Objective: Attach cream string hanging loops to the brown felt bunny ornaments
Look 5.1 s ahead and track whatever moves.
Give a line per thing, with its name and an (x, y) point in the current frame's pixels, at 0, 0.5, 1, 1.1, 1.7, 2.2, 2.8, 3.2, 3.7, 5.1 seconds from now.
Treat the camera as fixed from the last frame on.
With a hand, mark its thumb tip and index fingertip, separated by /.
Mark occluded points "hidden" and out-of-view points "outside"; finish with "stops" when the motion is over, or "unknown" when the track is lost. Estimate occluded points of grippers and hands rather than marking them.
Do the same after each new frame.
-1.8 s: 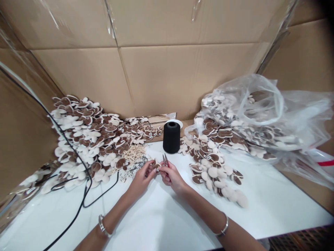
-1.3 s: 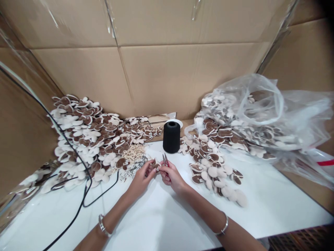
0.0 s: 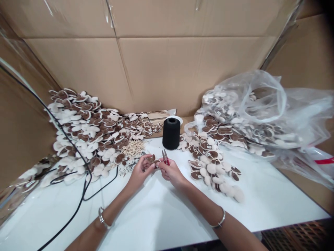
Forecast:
red thread snips: (166, 158) (162, 158) (166, 158) (163, 161) (163, 159) (162, 156) (156, 165) stops
left hand: (154, 164)/(152, 156) (153, 166)/(151, 162) (152, 161)/(148, 165) (152, 161)/(148, 165) (150, 161)/(148, 164) (147, 160)/(146, 165) (149, 162)/(148, 169) stops
right hand: (157, 163)/(159, 162) (155, 166)/(159, 166) (156, 161)/(160, 162) (152, 166)/(158, 164) (154, 164)/(156, 164) (159, 158)/(158, 162) (157, 162)/(158, 175) stops

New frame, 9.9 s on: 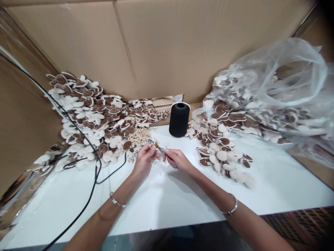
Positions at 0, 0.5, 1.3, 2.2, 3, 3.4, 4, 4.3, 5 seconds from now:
red thread snips: (165, 154) (165, 155) (164, 152) (170, 145) (173, 147) (172, 148) (169, 148) (162, 156) (163, 157)
left hand: (157, 147)/(155, 150) (157, 147)/(155, 151) (156, 147)/(154, 151) (159, 150)/(159, 151) (159, 151)/(160, 146) (161, 152)/(161, 145) (152, 150)/(153, 144) (154, 151)/(156, 147) (156, 152)/(158, 147)
right hand: (165, 148)/(164, 160) (166, 149)/(165, 161) (166, 148)/(163, 160) (168, 144)/(170, 153) (165, 150)/(165, 149) (164, 151)/(164, 151) (169, 146)/(165, 153) (164, 152)/(162, 162) (165, 152)/(164, 162)

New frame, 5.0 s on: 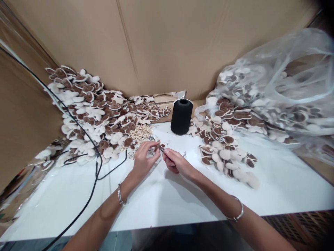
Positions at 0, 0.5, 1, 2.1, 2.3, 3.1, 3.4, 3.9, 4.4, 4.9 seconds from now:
red thread snips: (165, 154) (165, 154) (165, 154) (165, 153) (166, 153) (174, 145) (169, 153) (167, 153) stops
right hand: (166, 149)/(165, 160) (166, 149)/(165, 159) (166, 149)/(165, 159) (166, 148)/(166, 159) (166, 148)/(166, 159) (175, 141)/(171, 151) (167, 146)/(167, 156) (167, 148)/(166, 158) stops

